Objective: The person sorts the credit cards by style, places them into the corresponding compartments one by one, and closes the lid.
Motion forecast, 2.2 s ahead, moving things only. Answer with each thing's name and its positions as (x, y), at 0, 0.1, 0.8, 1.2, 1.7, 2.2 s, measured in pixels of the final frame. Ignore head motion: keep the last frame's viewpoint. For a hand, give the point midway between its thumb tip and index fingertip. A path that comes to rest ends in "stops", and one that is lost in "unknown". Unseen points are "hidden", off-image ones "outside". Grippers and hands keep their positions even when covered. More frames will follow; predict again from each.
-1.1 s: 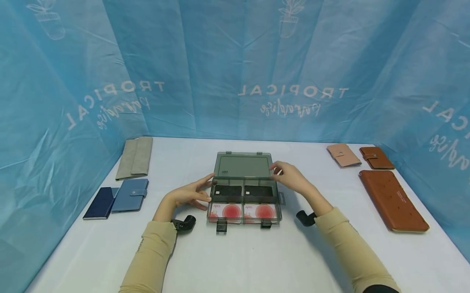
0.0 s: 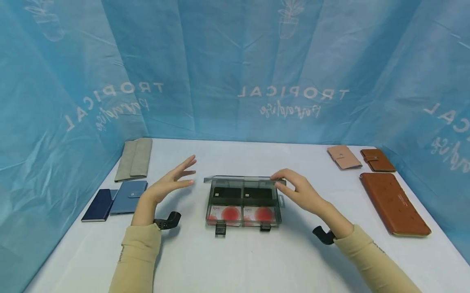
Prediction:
left hand: (193, 170) (200, 174) (226, 221) (226, 220) (226, 221) (232, 218)
right hand: (266, 182) (265, 196) (254, 232) (257, 227) (259, 215) (259, 215)

